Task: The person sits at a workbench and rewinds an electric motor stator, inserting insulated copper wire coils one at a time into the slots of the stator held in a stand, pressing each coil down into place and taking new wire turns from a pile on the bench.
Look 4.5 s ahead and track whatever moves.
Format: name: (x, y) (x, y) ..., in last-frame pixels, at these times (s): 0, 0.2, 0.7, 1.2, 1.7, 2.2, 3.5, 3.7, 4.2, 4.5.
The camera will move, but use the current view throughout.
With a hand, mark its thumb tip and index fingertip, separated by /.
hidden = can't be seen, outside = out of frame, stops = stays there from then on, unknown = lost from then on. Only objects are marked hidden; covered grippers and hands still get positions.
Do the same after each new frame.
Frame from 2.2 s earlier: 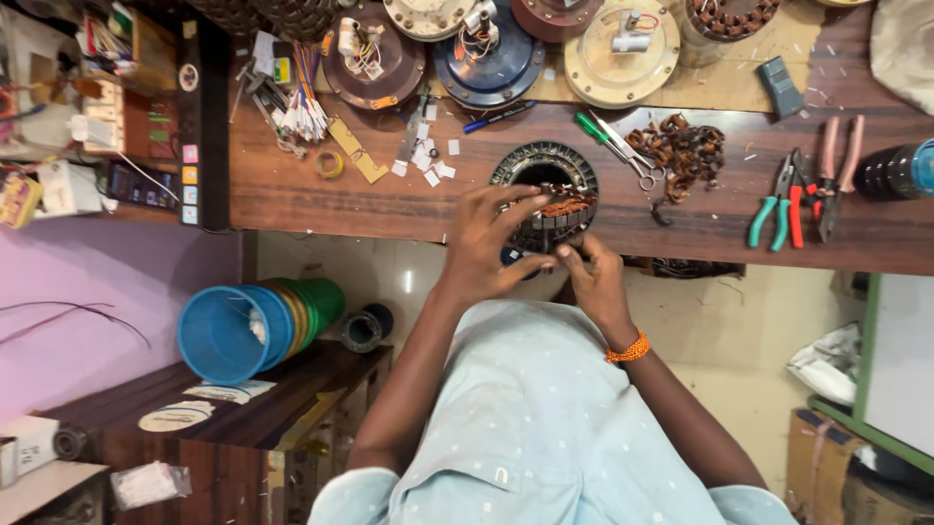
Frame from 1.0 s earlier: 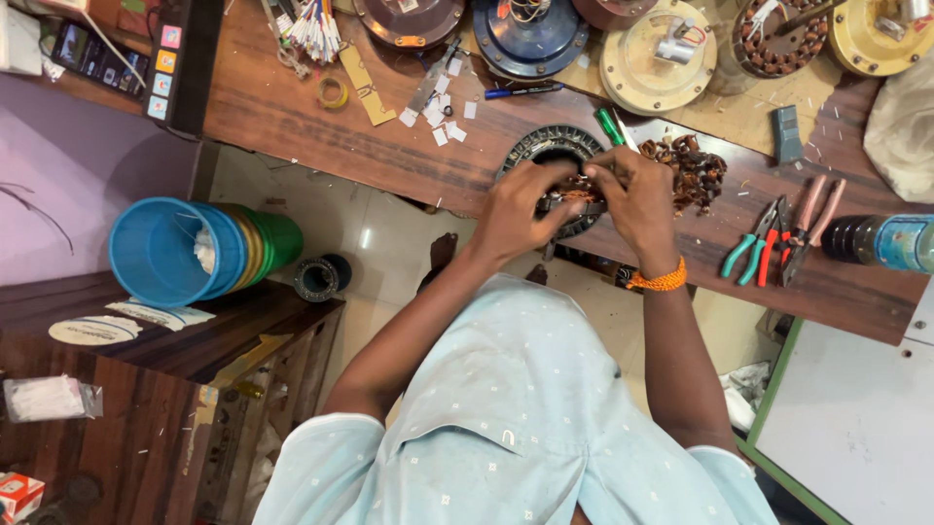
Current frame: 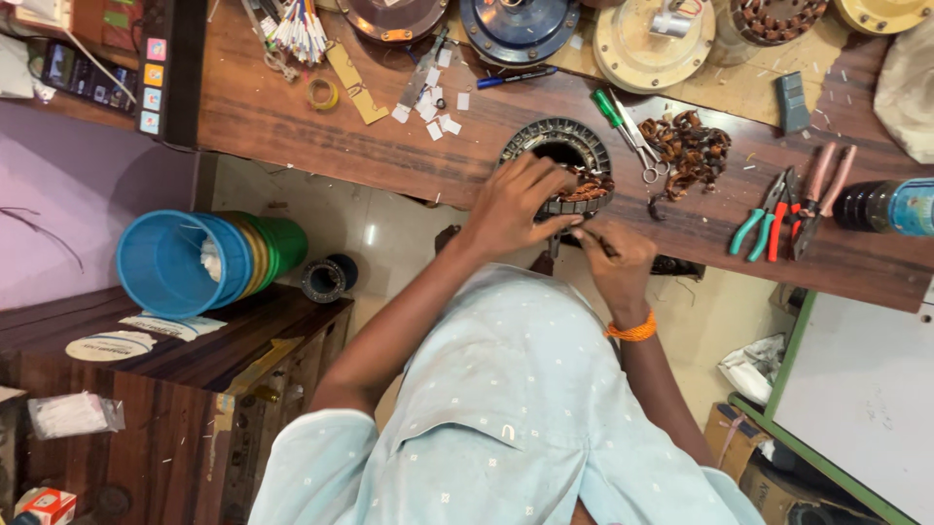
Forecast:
motor stator with copper coils and shaft: (563, 197) (566, 194) (558, 183) (549, 187) (568, 191) (561, 187) (540, 189) (553, 187) (539, 168) (541, 167)
left hand: (574, 224)/(568, 186) (574, 218)/(569, 186) (589, 182)/(574, 148) (557, 172)/(564, 165) (580, 215)/(577, 174) (577, 207)/(580, 176) (541, 211)/(545, 180) (566, 218)/(576, 177) (549, 185)/(568, 151) (553, 184)/(568, 150)
right hand: (582, 228)/(586, 225) (609, 216)/(612, 212) (592, 165)/(600, 160) (567, 186)/(578, 183) (586, 225)/(588, 223) (601, 177)/(605, 175) (553, 218)/(555, 221) (582, 214)/(584, 214) (577, 164)/(582, 156) (580, 157)/(587, 153)

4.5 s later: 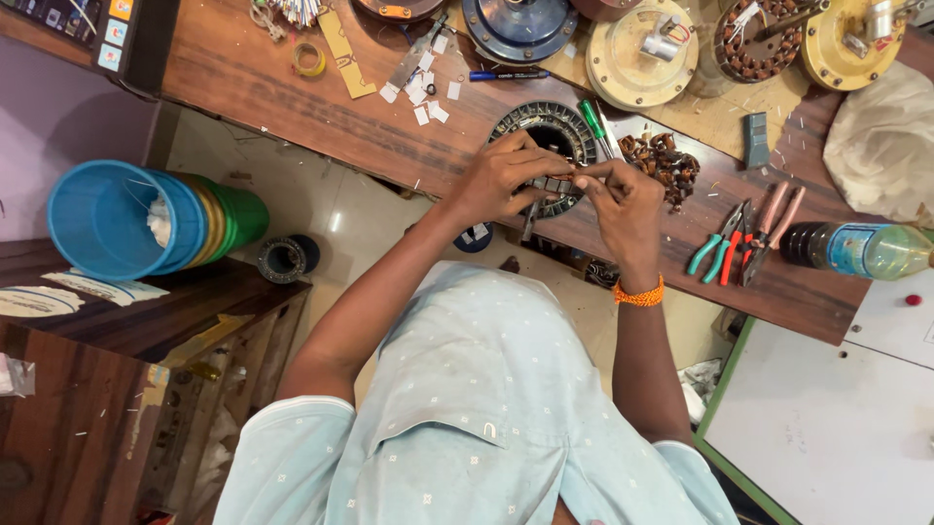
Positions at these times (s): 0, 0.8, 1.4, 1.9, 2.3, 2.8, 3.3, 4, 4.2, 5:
left hand: (549, 198)/(568, 168) (577, 180)/(574, 140) (545, 187)/(551, 182) (548, 215)/(559, 185) (545, 216)/(555, 185) (556, 183)/(554, 171) (535, 203)/(544, 181) (548, 213)/(552, 185) (549, 213)/(553, 182) (535, 187)/(543, 181)
right hand: (578, 176)/(583, 173) (579, 152)/(593, 149) (536, 217)/(545, 217) (578, 228)/(582, 225) (572, 186)/(578, 188) (567, 173)/(578, 174) (528, 220)/(535, 223) (577, 191)/(581, 192) (569, 174)/(575, 172) (542, 218)/(549, 218)

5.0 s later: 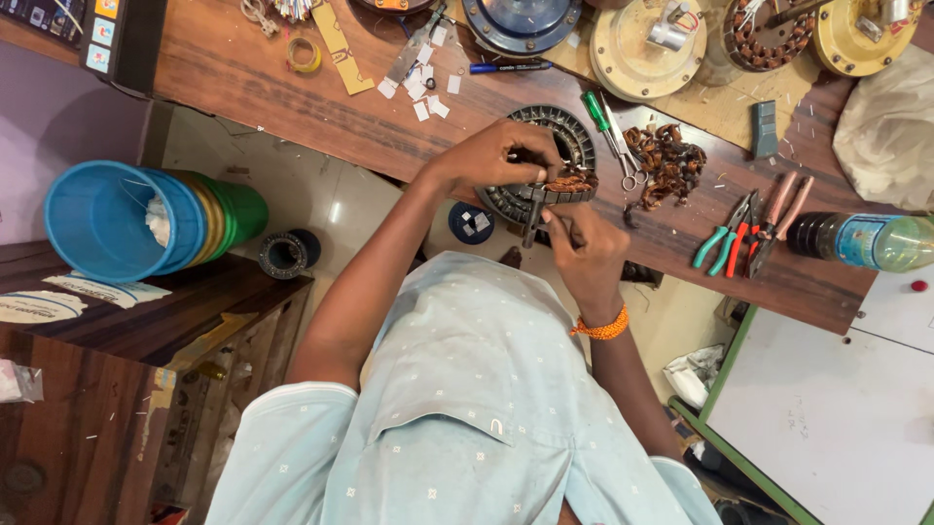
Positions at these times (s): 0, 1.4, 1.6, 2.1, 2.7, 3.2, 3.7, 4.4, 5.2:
motor stator with copper coils and shaft: (546, 185) (538, 181) (520, 180) (505, 177) (512, 176) (498, 160) (499, 159) (503, 167) (509, 167)
left hand: (542, 179)/(551, 172) (555, 175)/(550, 161) (520, 170)/(525, 162) (504, 181)/(509, 163) (515, 194)/(521, 168) (507, 173)/(506, 147) (515, 145)/(522, 141) (503, 161)/(510, 150) (512, 185)/(524, 155)
right hand: (550, 211)/(557, 211) (571, 158)/(580, 152) (536, 187)/(545, 178) (505, 204)/(508, 203) (545, 190)/(552, 190) (522, 133)/(528, 124) (524, 143)/(538, 136) (498, 186)/(501, 189) (529, 182)/(536, 186)

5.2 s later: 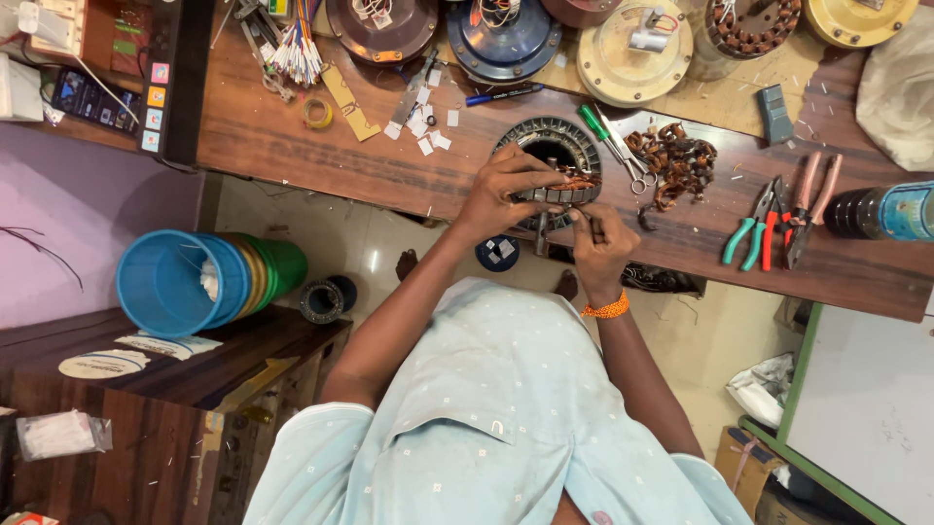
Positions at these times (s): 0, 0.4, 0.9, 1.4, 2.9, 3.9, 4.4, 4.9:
left hand: (554, 208)/(563, 175) (549, 205)/(556, 172) (557, 197)/(561, 163) (556, 191)/(560, 156) (553, 203)/(555, 176) (551, 181)/(555, 170) (559, 202)/(567, 164) (560, 205)/(560, 174)
right hand: (571, 202)/(580, 205) (587, 214)/(593, 210) (582, 169)/(586, 161) (568, 154)/(572, 144) (606, 199)/(611, 194) (566, 199)/(574, 192) (556, 218)/(562, 219) (592, 190)/(598, 188)

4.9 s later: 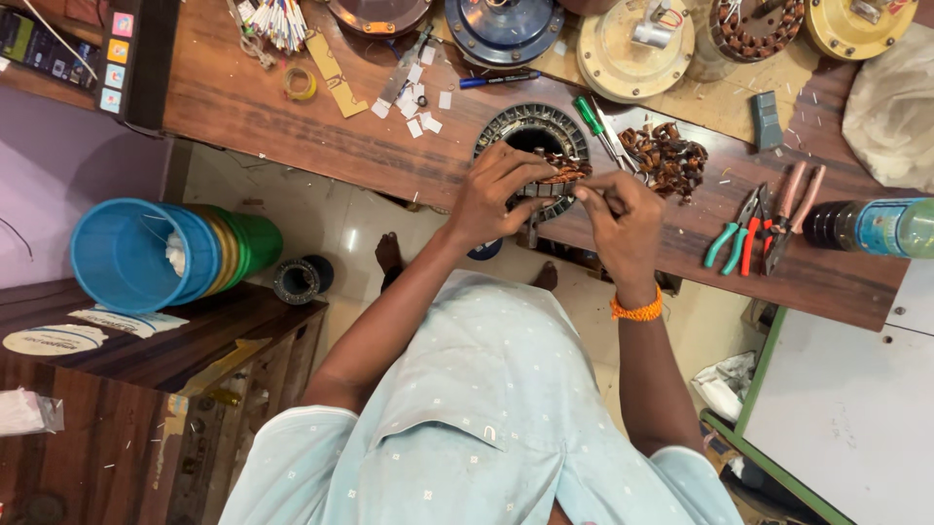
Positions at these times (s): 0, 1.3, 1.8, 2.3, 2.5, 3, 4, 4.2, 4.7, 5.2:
left hand: (548, 202)/(550, 170) (559, 211)/(553, 174) (551, 201)/(550, 172) (568, 167)/(566, 141) (549, 174)/(557, 166) (555, 212)/(560, 170) (557, 192)/(562, 159) (559, 189)/(561, 159) (567, 157)/(557, 121) (540, 170)/(543, 165)
right hand: (582, 189)/(588, 187) (566, 222)/(573, 219) (577, 170)/(583, 164) (579, 132)/(589, 127) (567, 171)/(579, 167) (560, 216)/(563, 216) (579, 167)/(588, 161) (579, 169)/(589, 167) (568, 136)/(574, 127) (554, 183)/(568, 177)

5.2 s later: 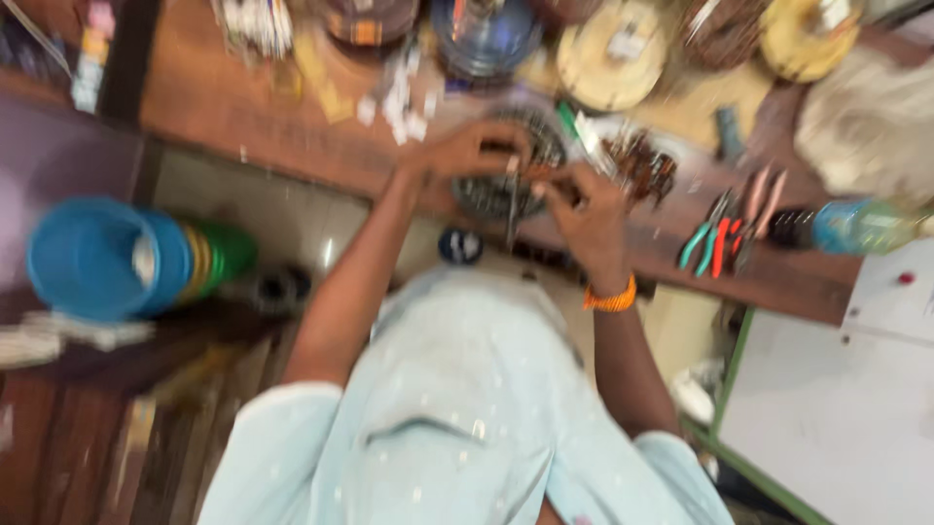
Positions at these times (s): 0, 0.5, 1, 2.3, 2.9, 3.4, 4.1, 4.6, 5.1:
motor stator with copper coils and shaft: (521, 175) (521, 178) (513, 174) (514, 157) (517, 173) stops
left hand: (523, 171)/(526, 166) (516, 169)/(523, 164) (532, 195)/(530, 166) (532, 157)/(534, 140) (512, 169)/(518, 164) (526, 197)/(524, 166) (538, 158)/(534, 139) (508, 168)/(515, 164) (521, 198)/(522, 165)
right hand: (538, 183)/(551, 177) (512, 212)/(517, 216) (545, 201)/(551, 197) (536, 135)/(550, 131) (518, 207)/(519, 203) (555, 203)/(556, 200) (542, 143)/(557, 140) (508, 202)/(516, 200) (555, 203)/(561, 200)

